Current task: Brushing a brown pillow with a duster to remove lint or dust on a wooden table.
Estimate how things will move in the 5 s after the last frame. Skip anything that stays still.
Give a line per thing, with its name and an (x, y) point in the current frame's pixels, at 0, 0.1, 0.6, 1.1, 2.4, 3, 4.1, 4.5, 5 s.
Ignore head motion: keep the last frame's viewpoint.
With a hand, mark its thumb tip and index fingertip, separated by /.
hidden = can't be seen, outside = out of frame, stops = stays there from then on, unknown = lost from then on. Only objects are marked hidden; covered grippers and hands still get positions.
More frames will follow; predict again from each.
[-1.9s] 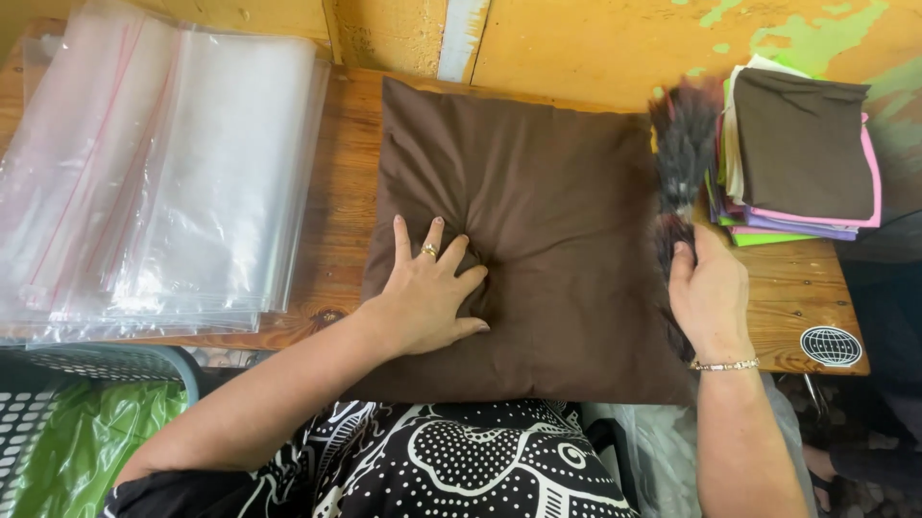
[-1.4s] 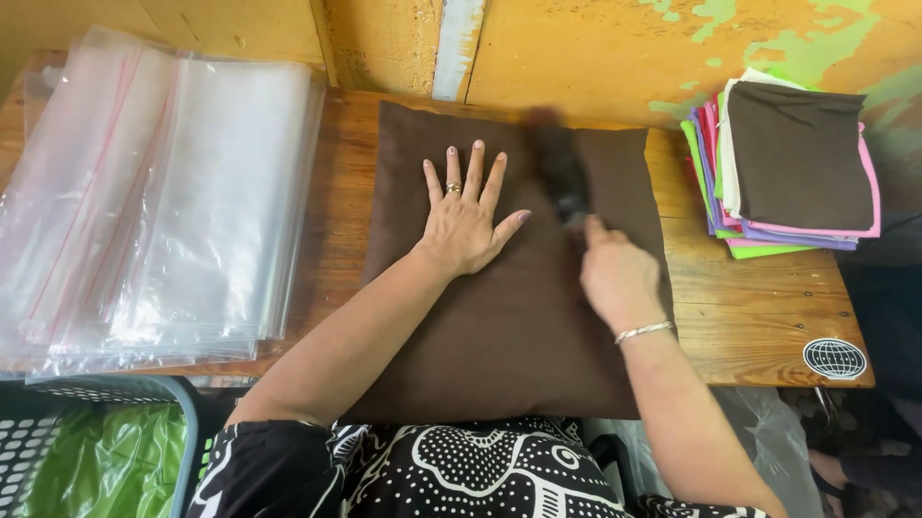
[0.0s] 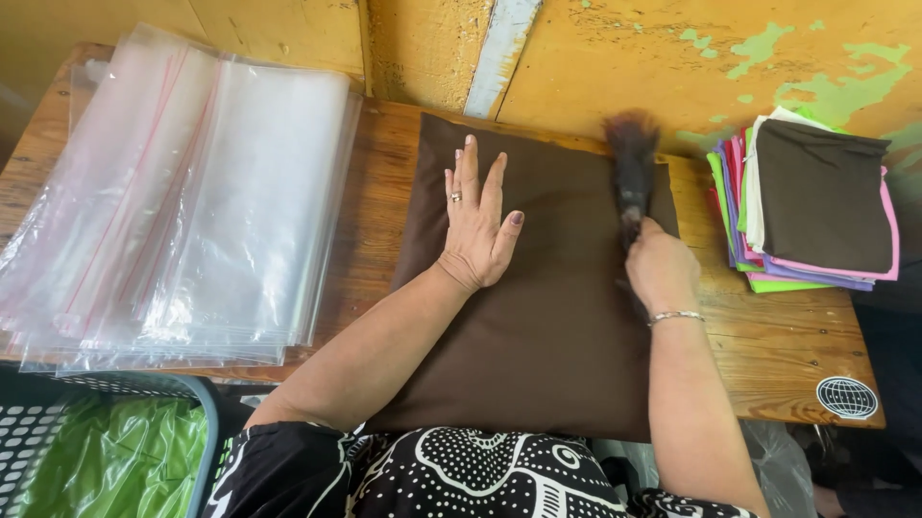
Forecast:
brown square pillow: (526, 285) (523, 287) (525, 284) (537, 289) (526, 264) (517, 254) (565, 306) (556, 310) (563, 300)
black and red feather duster: (631, 219) (663, 235) (659, 280) (565, 319) (512, 320) (596, 297) (582, 293) (669, 251) (635, 229)
left hand: (522, 216)/(504, 155) (528, 216)/(508, 159) (547, 241)/(518, 189) (525, 244)/(511, 184) (513, 208)/(485, 160) (510, 203)/(474, 158) (588, 294)/(567, 219) (573, 281)/(542, 200) (575, 294)/(553, 199)
right hand: (641, 243)/(644, 230) (666, 251)/(678, 251) (664, 309)/(670, 288) (580, 363)/(584, 320) (535, 355)/(527, 317) (597, 336)/(609, 301) (602, 327)/(601, 298) (674, 276)/(685, 252) (642, 252)/(655, 236)

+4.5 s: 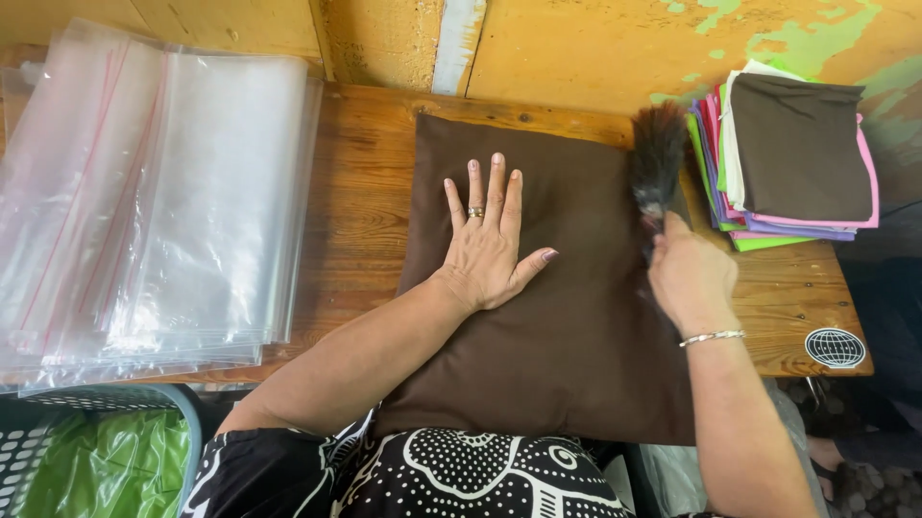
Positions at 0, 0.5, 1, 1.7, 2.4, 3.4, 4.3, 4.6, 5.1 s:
brown square pillow: (540, 285) (545, 274) (543, 283) (503, 254) (504, 257) (504, 257) (513, 266) (513, 263) (490, 208)
black and red feather duster: (653, 216) (617, 197) (668, 237) (641, 191) (655, 214) (518, 295) (679, 309) stops
left hand: (555, 253)/(517, 173) (557, 266)/(527, 170) (545, 246)/(510, 191) (446, 187)/(443, 166) (536, 295)/(517, 220) (526, 294)/(506, 205) (568, 310)/(523, 228) (570, 329)/(535, 228) (483, 235)/(500, 171)
right hand: (659, 241)/(669, 216) (625, 220)/(638, 202) (672, 262)/(676, 242) (642, 227)/(660, 198) (658, 233)/(666, 226) (542, 342)/(530, 304) (688, 346)/(691, 323) (692, 342)/(698, 313) (691, 343)/(700, 316)

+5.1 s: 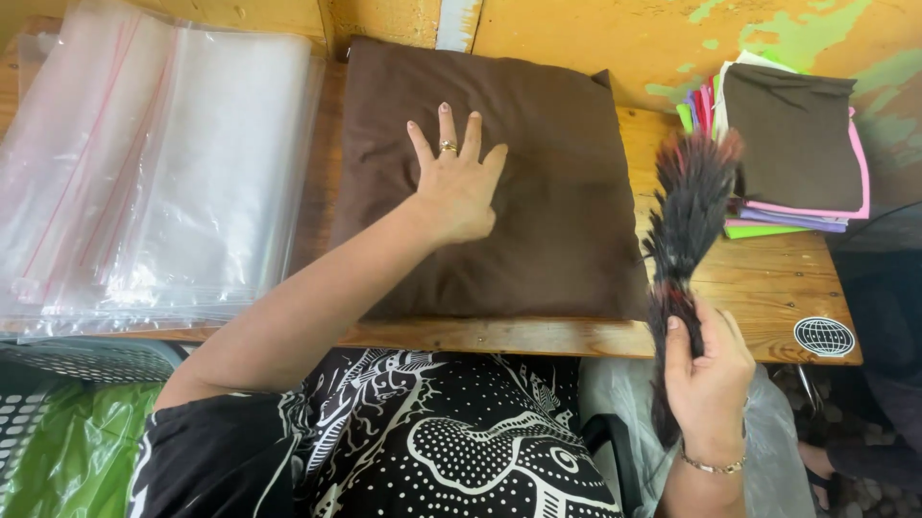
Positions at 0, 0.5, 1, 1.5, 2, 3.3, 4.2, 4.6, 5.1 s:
brown square pillow: (487, 187) (517, 243) (511, 244) (510, 246) (506, 241) (508, 239) (505, 242) (495, 235) (487, 221)
black and red feather duster: (671, 285) (502, 272) (600, 211) (655, 199) (496, 193) (584, 257) (687, 260) (640, 258) (624, 135)
left hand: (479, 213)/(498, 151) (507, 290)/(503, 221) (525, 281)/(501, 216) (525, 277)/(502, 209) (519, 280)/(486, 192) (514, 272)/(489, 213) (514, 271)/(488, 212) (513, 264)/(479, 214) (570, 298)/(580, 265)
right hand: (680, 320)/(690, 294) (528, 299)/(513, 271) (612, 241)/(610, 215) (664, 224)/(670, 205) (518, 217)/(502, 198) (599, 294)/(598, 260) (660, 292)/(676, 299) (634, 285)/(657, 284) (624, 162)/(647, 161)

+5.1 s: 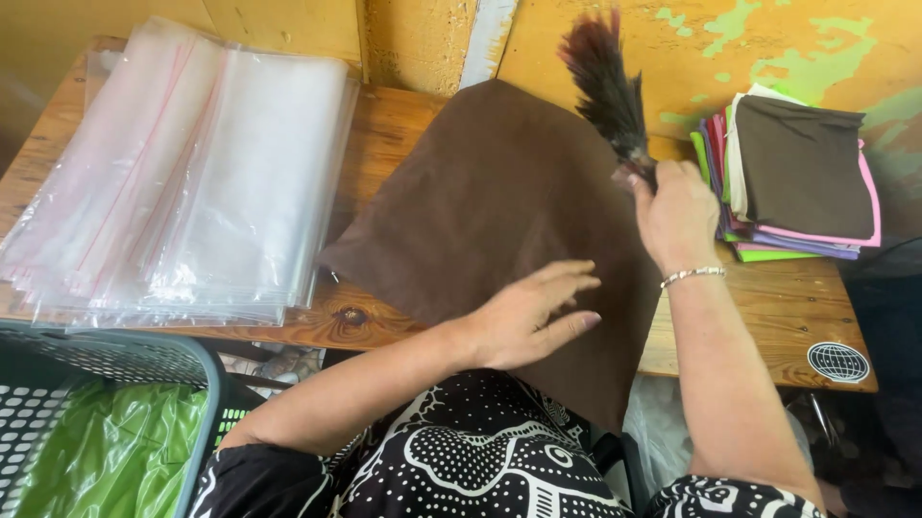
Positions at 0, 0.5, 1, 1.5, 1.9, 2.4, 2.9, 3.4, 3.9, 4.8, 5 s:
brown square pillow: (504, 237) (523, 239) (543, 261) (539, 261) (532, 269) (551, 270) (557, 271) (549, 263) (532, 224) (513, 255) (517, 243)
black and red feather duster: (637, 161) (651, 247) (538, 253) (575, 220) (629, 212) (526, 219) (535, 230) (680, 249) (642, 126) (587, 260) (555, 275)
left hand: (584, 312)/(593, 281) (517, 278)/(496, 221) (508, 225)/(494, 178) (516, 234)/(498, 195) (513, 235)/(477, 217) (511, 234)/(482, 194) (515, 206)/(478, 156) (499, 218)/(485, 209) (490, 224)/(478, 229) (512, 250)/(487, 210) (502, 253)/(477, 205)
right hand: (636, 187)/(658, 186) (651, 267)/(657, 246) (565, 275)/(558, 239) (591, 242)/(591, 213) (638, 230)/(635, 221) (547, 235)/(539, 216) (562, 250)/(561, 219) (664, 270)/(689, 260) (641, 154)/(658, 129) (598, 278)/(607, 239) (572, 302)/(572, 259)

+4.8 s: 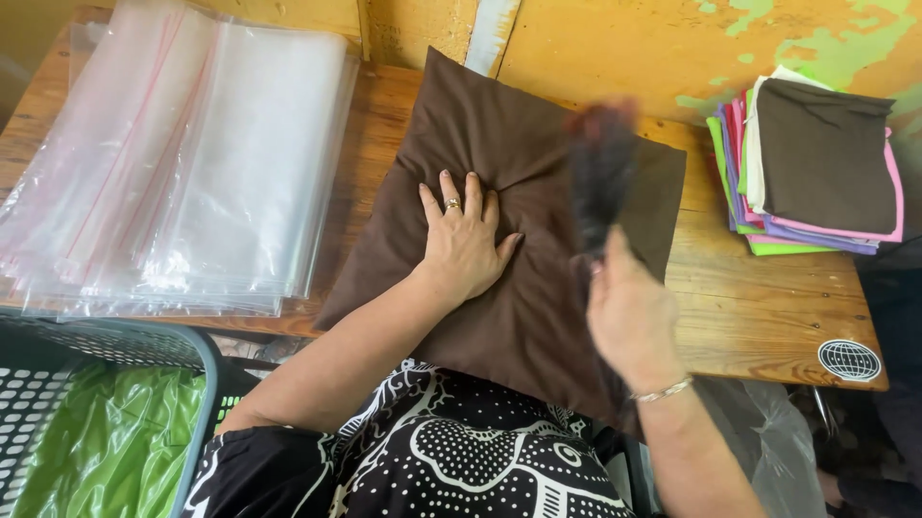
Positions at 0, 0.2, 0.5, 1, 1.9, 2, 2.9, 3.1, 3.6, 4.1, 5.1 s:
brown square pillow: (516, 245) (520, 232) (522, 246) (522, 243) (524, 245) (534, 245) (537, 243) (523, 243) (541, 245) (539, 242) (540, 233)
black and red feather duster: (592, 252) (558, 266) (662, 238) (624, 199) (678, 260) (601, 264) (492, 243) (629, 203) (512, 244) (580, 237) (530, 201)
left hand: (515, 240)/(489, 198) (504, 243)/(479, 192) (517, 225)/(493, 171) (512, 217)/(490, 169) (513, 217)/(489, 167) (510, 218)/(488, 168) (503, 224)/(484, 173) (511, 224)/(488, 174) (504, 228)/(492, 172) (507, 231)/(488, 183) (512, 241)/(476, 149)
right hand: (603, 271)/(614, 230) (575, 294)/(577, 250) (659, 251)/(673, 228) (631, 215)/(633, 192) (673, 277)/(687, 254) (611, 284)/(619, 245) (522, 265)/(513, 231) (633, 218)/(634, 195) (540, 269)/(532, 233) (592, 258)/(597, 219) (548, 217)/(541, 187)

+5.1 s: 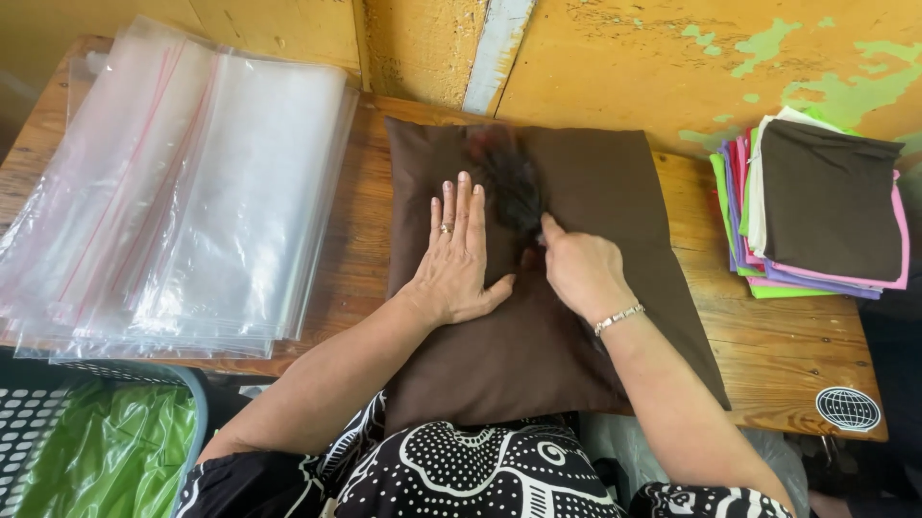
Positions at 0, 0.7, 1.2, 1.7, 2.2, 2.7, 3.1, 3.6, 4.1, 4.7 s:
brown square pillow: (539, 273) (528, 275) (529, 276) (535, 272) (528, 272) (533, 289) (540, 282) (535, 274) (583, 237) (560, 241)
black and red feather duster: (530, 236) (660, 239) (657, 254) (716, 260) stops
left hand: (510, 279)/(476, 187) (525, 264)/(510, 212) (531, 285)/(502, 210) (555, 316)/(550, 254) (506, 325)/(473, 256) (536, 282)/(528, 222) (537, 229)/(530, 184) (566, 296)/(560, 235) (569, 282)/(576, 228) (530, 271)/(527, 217)
right hand: (548, 253)/(542, 221) (659, 255)/(673, 234) (663, 272)/(669, 245) (595, 293)/(621, 243) (603, 327)/(643, 287) (603, 330)/(609, 281) (579, 227)/(597, 194) (607, 223)/(657, 194) (675, 192)/(688, 183) (588, 222)/(611, 190)

